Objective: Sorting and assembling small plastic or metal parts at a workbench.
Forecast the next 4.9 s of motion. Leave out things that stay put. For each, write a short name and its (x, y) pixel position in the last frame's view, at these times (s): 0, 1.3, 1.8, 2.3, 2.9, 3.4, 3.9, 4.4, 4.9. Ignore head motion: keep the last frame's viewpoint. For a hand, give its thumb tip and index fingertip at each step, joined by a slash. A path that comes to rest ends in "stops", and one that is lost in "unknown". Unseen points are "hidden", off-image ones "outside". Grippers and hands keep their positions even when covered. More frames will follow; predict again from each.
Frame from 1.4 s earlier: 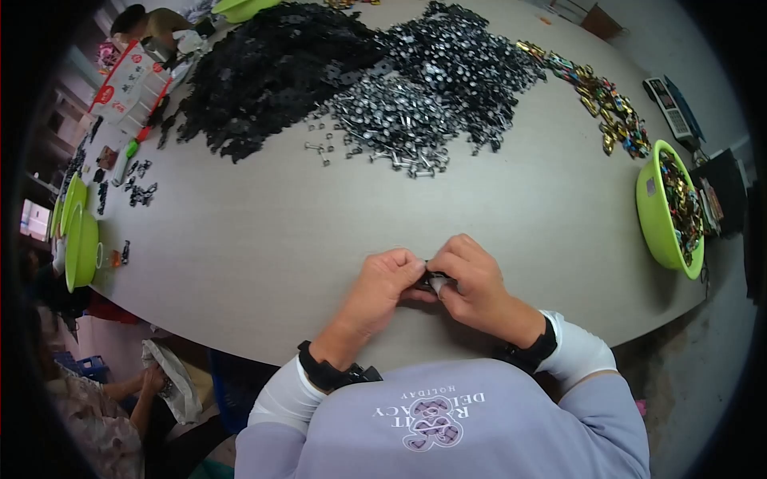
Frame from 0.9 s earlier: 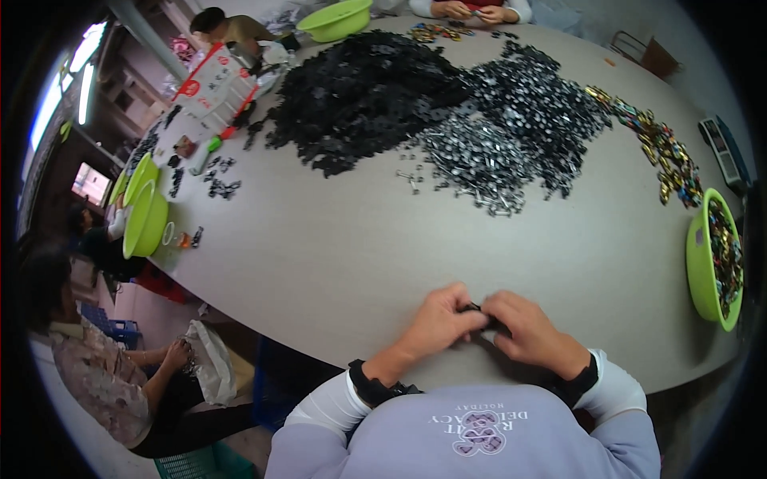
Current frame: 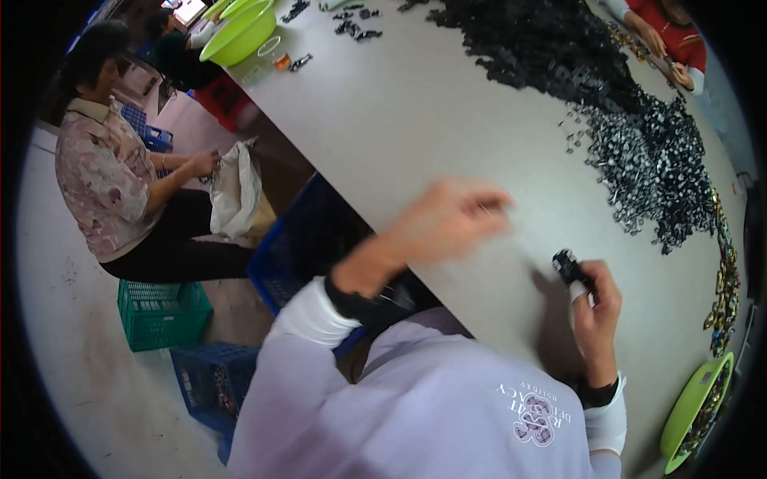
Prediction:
handful of silver wheel axles: hidden hidden hidden hidden hidden (593, 155) (610, 155) (605, 171) (613, 173)
left hand: (498, 226)/(504, 210) (418, 140)/(416, 140) (383, 309)/(378, 306) (404, 231)/(397, 217) (501, 199)/(491, 122) (571, 178)/(564, 109) (610, 153)/(589, 119) (604, 161)/(595, 140) (611, 172)/(602, 147)
right hand: (583, 287)/(581, 275) (516, 302)/(518, 287) (540, 302)/(536, 287) (617, 257)/(641, 236) (635, 209)/(652, 191) (624, 169)/(639, 156) (626, 161)/(638, 154) (623, 172)/(631, 163) (627, 183)/(637, 172)

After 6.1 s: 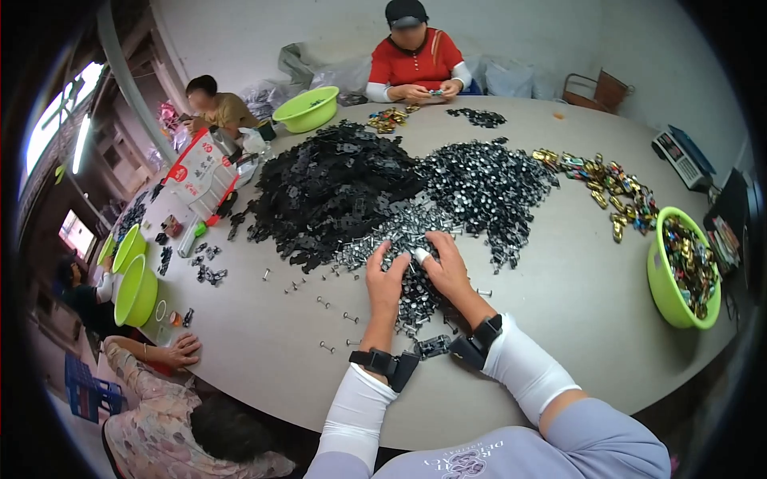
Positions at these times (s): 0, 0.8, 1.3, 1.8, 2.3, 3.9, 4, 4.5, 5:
handful of silver wheel axles: (409, 257) (416, 230) (410, 193) (414, 177) (425, 131) hidden hidden hidden hidden
left hand: (403, 255)/(391, 245) (401, 229)/(394, 218) (398, 186)/(388, 178) (399, 162)/(391, 156) (410, 114)/(413, 115) (304, 266)/(281, 260) (282, 275)/(265, 270) (358, 274)/(353, 261) (317, 328)/(320, 316)
right hand: (424, 254)/(427, 234) (430, 228)/(434, 215) (426, 187)/(429, 176) (425, 166)/(429, 158) (432, 112)/(430, 116) (434, 318)/(436, 284) (446, 307)/(450, 277) (432, 330)/(431, 310) (402, 344)/(391, 333)

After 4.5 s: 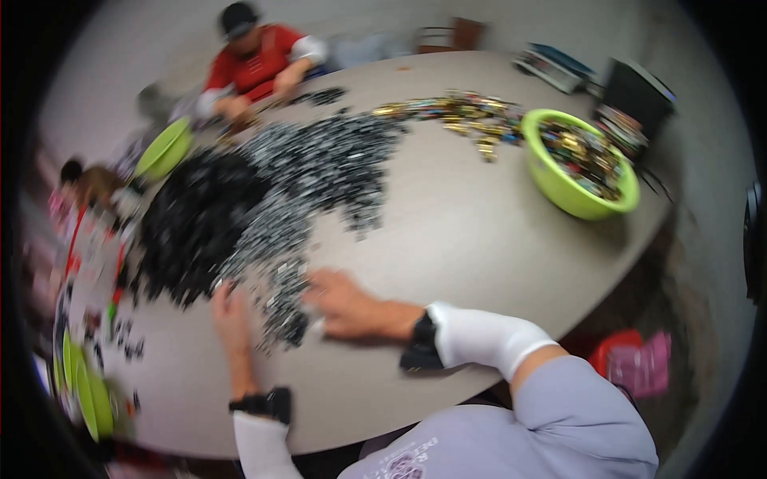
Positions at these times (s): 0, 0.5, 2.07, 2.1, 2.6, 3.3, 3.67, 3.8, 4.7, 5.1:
large blue crate of toy cars: hidden hidden (339, 468) (340, 468) (339, 476) (370, 477) (376, 476) (375, 477) outside outside
left hand: (236, 295)/(228, 284) (216, 362)/(216, 349) (408, 466)/(401, 464) (409, 468)/(402, 465) (406, 467)/(404, 465) (410, 435)/(407, 434) (406, 433)/(403, 434) (402, 439)/(400, 440) (391, 446)/(390, 447) (393, 464)/(390, 465)
right hand: (320, 320)/(309, 301) (297, 345)/(280, 338) (300, 456)/(275, 470) (300, 456)/(274, 470) (287, 397)/(255, 417) (268, 328)/(243, 344) (260, 324)/(237, 340) (259, 320)/(236, 335) (319, 451)/(316, 447) (330, 472)/(331, 478)

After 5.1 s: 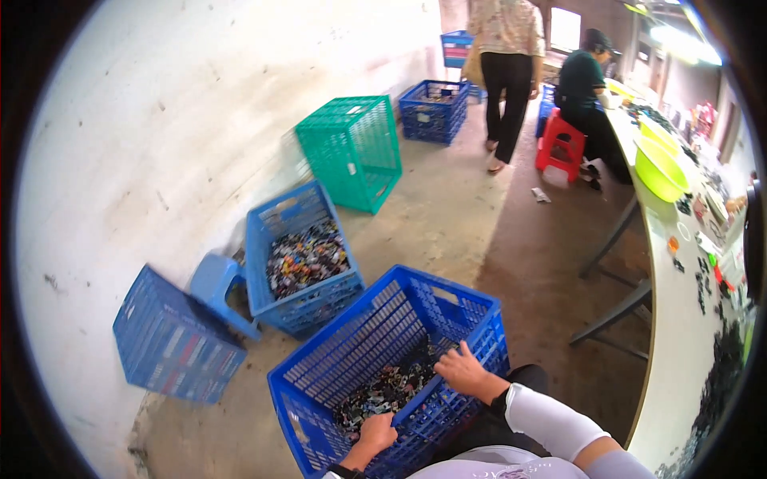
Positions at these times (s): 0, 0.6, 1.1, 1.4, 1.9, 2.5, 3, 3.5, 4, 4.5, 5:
large blue crate of toy cars: (389, 377) (362, 371) (366, 347) (354, 318) (313, 288) (283, 238) (277, 226) (284, 226) (295, 203) (276, 194) (270, 177)
left hand: (391, 427)/(393, 422) (283, 423)/(288, 408) (418, 448)/(424, 436) (380, 425)/(378, 416) (355, 402)/(352, 390) (292, 290)/(247, 286) (240, 253)/(226, 232) (268, 217)/(258, 188) (277, 221)/(268, 221) (289, 233)/(278, 231) (343, 209)/(336, 203)
right hand: (449, 376)/(442, 370) (397, 357)/(398, 349) (415, 439)/(399, 430) (395, 412)/(394, 413) (320, 383)/(315, 380) (329, 213)/(319, 208) (412, 318)/(398, 295) (526, 432)/(540, 411) (511, 417)/(522, 400) (475, 293)/(477, 297) (387, 187)/(385, 190)

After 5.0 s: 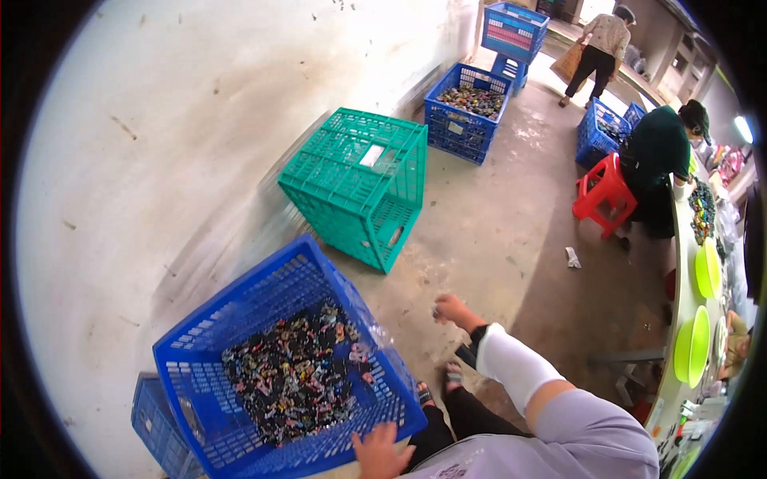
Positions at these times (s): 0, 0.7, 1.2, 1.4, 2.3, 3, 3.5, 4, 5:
large blue crate of toy cars: (285, 365) (375, 357) stops
green plastic crate: (357, 186) (372, 184) (517, 290) (563, 367) outside outside outside stops
left hand: (407, 444)/(395, 430) (375, 419)/(355, 417) (375, 407)/(357, 391) (365, 390)/(348, 361) (429, 443)/(449, 425) (491, 449)/(491, 442) (431, 469)/(431, 469) outside outside
right hand: (437, 308)/(433, 308) (417, 221)/(419, 219) (516, 313)/(517, 319) (537, 365)/(540, 371) outside outside outside unknown

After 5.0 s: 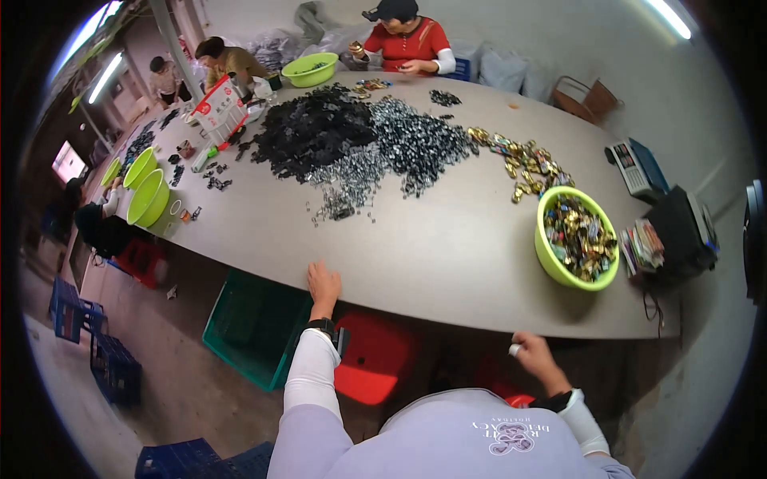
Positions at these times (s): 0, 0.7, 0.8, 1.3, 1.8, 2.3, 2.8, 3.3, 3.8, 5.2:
black toy car chassis: (343, 213) (343, 213) (343, 213) (343, 213) (343, 213) (366, 223) (356, 220) (352, 223) (345, 226) hidden
left hand: (330, 269)/(320, 255) (334, 281)/(320, 268) (322, 269)/(307, 255) (317, 250)/(303, 227) (324, 229)/(313, 203) (341, 212)/(339, 193) (358, 233)/(357, 225) (348, 229)/(354, 225) (343, 227)/(347, 226) (347, 196)/(341, 178)
right hand: (515, 350)/(515, 342) (466, 323)/(463, 305) (458, 317)/(458, 300) (450, 318)/(455, 301) (392, 253)/(392, 237) (383, 238)/(377, 232) (374, 237)/(373, 228) (390, 238)/(386, 228) (387, 235)/(385, 227) (347, 216)/(345, 208)

